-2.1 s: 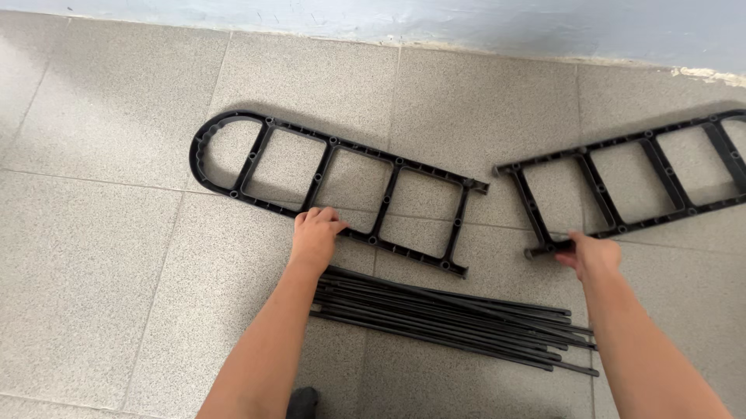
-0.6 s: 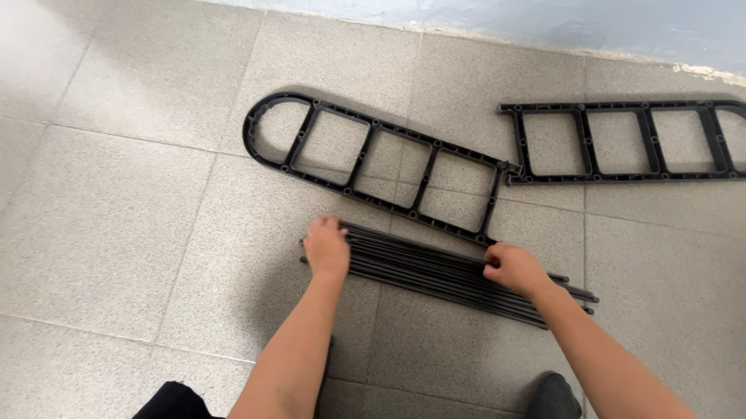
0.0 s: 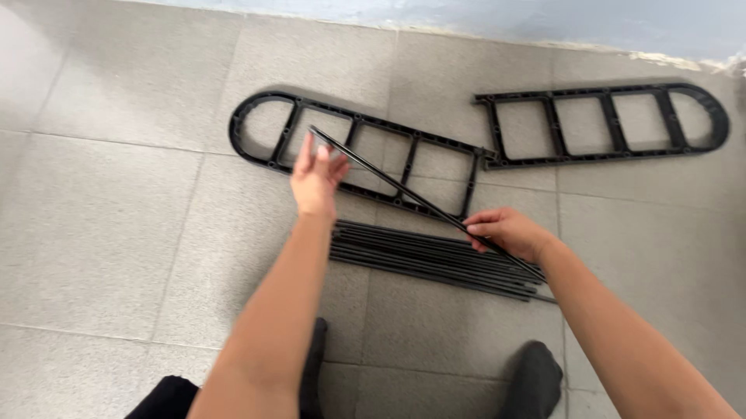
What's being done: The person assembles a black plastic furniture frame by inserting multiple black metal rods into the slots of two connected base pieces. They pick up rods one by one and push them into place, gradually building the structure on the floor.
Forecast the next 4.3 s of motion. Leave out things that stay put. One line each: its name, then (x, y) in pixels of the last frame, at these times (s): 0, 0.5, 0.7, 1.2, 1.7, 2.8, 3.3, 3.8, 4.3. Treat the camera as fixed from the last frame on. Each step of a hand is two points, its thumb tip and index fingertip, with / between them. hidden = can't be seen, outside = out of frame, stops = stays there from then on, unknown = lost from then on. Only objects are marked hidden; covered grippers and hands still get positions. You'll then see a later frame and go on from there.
black plastic ladder-shaped side frame: (359, 161) (359, 161) (359, 161) (359, 161) (359, 161) (359, 161) (351, 147) (346, 151) (341, 144)
black metal rod: (425, 204) (427, 200) (438, 190) (499, 118) (560, 114) (593, 135) (601, 188) (596, 190) (593, 202)
left hand: (326, 150)/(313, 134) (340, 104)/(326, 78) (374, 96)/(366, 69) (502, 163)/(498, 144) (517, 176)/(522, 159) (521, 194)/(520, 181) (455, 207)/(458, 194) (446, 222)/(453, 217) (436, 222)/(444, 212)
right hand: (471, 228)/(464, 228) (474, 241)/(459, 233) (474, 243)/(459, 236) (496, 192)/(498, 183) (497, 187)/(504, 165) (498, 191)/(493, 199) (481, 220)/(483, 221) (473, 224)/(479, 227) (461, 223)/(468, 227)

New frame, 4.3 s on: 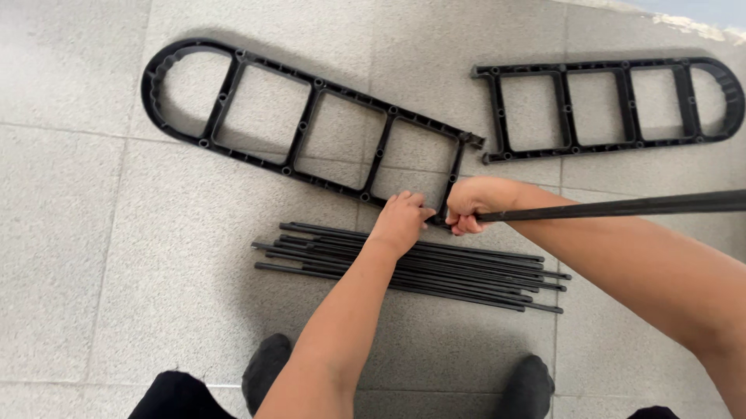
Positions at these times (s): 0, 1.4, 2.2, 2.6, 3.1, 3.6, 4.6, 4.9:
black metal rod: (594, 209) outside outside (726, 231) (711, 251) stops
black metal rod: hidden hidden hidden hidden hidden (420, 241) (435, 243) (441, 240)
left hand: (424, 225)/(433, 213) (601, 209)/(588, 197) (550, 215)/(551, 216) (517, 229)/(507, 192) (390, 241)/(399, 235) (396, 243)/(404, 238) (376, 244)/(385, 240) (374, 238)/(380, 230)
right hand: (449, 220)/(457, 226) (445, 199)/(462, 212) (436, 187)/(446, 204) (445, 237)/(457, 208) (453, 250)/(461, 242) (460, 248)/(460, 239) (465, 252)/(465, 241) (472, 247)/(473, 236)

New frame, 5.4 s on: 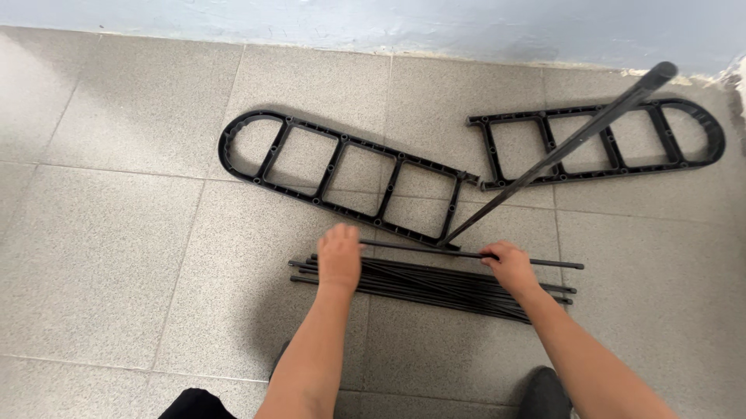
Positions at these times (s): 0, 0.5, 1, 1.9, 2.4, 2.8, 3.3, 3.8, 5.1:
black plastic ladder-shaped side frame: (346, 176) (346, 176) (346, 176) (346, 176) (346, 176) (346, 176) (340, 175) (335, 168) (388, 149)
black metal rod: (457, 254) (440, 280) (430, 258) (417, 173) (581, 179) (593, 126) (574, 109) (577, 101) (546, 109)
left hand: (363, 246)/(354, 239) (384, 267)/(386, 267) (373, 218)/(350, 193) (430, 245)/(429, 238) (431, 223)/(434, 208) (438, 208)/(440, 195) (445, 255)/(438, 220) (435, 244)/(436, 237) (399, 250)/(404, 247)
right hand: (484, 261)/(483, 252) (436, 285)/(441, 267) (445, 268)/(443, 258) (418, 233)/(429, 216) (518, 238)/(530, 236) (518, 181)/(523, 174) (498, 168)/(506, 161) (490, 162)/(500, 155) (473, 174)/(487, 173)

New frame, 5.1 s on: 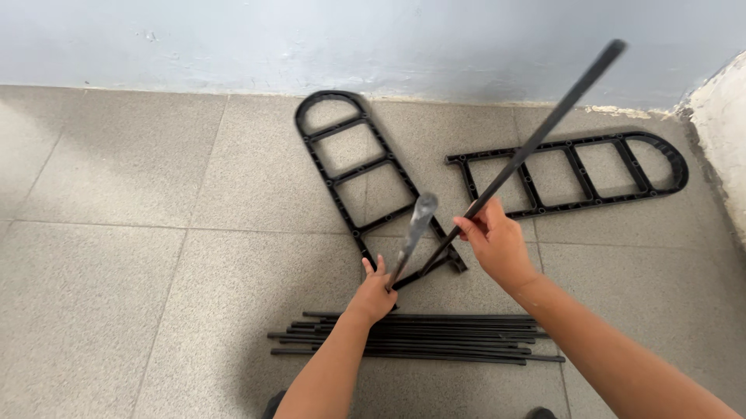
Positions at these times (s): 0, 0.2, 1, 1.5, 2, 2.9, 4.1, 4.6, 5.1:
black plastic ladder-shaped side frame: (373, 192) (397, 192) (418, 203) (416, 219) stops
black metal rod: (408, 246) (408, 246) (408, 246) (408, 246) (408, 246) (408, 246) (408, 246) (425, 265) (510, 188)
black metal rod: (521, 157) (511, 177) (478, 256) (488, 272) (501, 296) (481, 282) (480, 280) (484, 258) (490, 266)
left hand: (390, 293)/(394, 289) (382, 302)/(399, 276) (408, 330)/(387, 315) (447, 284)/(454, 239) (479, 274)/(486, 268) (462, 262)/(470, 268) (364, 301)/(360, 283) (393, 290)/(391, 288) (357, 295)/(369, 267)
right hand: (457, 220)/(471, 217) (452, 235)/(468, 234) (433, 280)/(438, 275) (445, 275)/(435, 266) (445, 281)/(448, 275) (435, 274)/(434, 263) (422, 292)/(430, 290) stops

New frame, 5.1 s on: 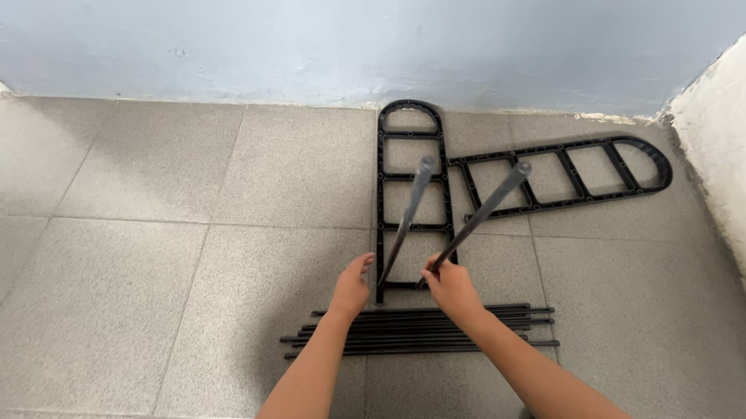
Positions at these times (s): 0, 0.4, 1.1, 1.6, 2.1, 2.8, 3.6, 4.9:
black plastic ladder-shaped side frame: (414, 200) (414, 203) (362, 223) (334, 222) (343, 217) (347, 222) (344, 232) (343, 233)
black metal rod: (472, 226) (515, 210) (527, 138) (509, 142) stops
left hand: (360, 281)/(372, 255) (386, 266)/(375, 259) (396, 283)/(393, 280) (422, 271)/(410, 267) (371, 266)/(369, 249) (365, 277)/(371, 258) (365, 295)/(372, 284) (377, 303)/(380, 298)
right hand: (424, 274)/(429, 273) (437, 272)/(443, 274) (459, 249)/(460, 237) (443, 282)/(445, 275) (458, 268)/(459, 263) (466, 270)/(465, 264) (469, 286)/(478, 282) (464, 306)/(469, 294)

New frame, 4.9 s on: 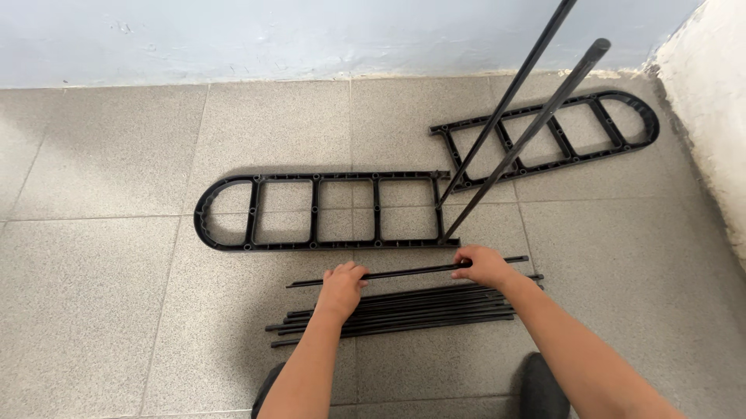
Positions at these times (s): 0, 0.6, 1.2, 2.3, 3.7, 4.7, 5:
black metal rod: (408, 272) (413, 266) (339, 176) (381, 67) (383, 65) (403, 71) (406, 83)
left hand: (364, 280)/(366, 274) (355, 272)/(364, 258) (389, 224)/(381, 214) (371, 122)/(369, 121) (373, 123)/(367, 120) (376, 131)/(372, 126) (379, 132)/(373, 129)
right hand: (453, 277)/(458, 264) (465, 274)/(469, 264) (393, 242)/(397, 237) (367, 132)/(372, 129) (373, 140)/(371, 128) (374, 154)/(381, 146) (381, 157)/(383, 158)

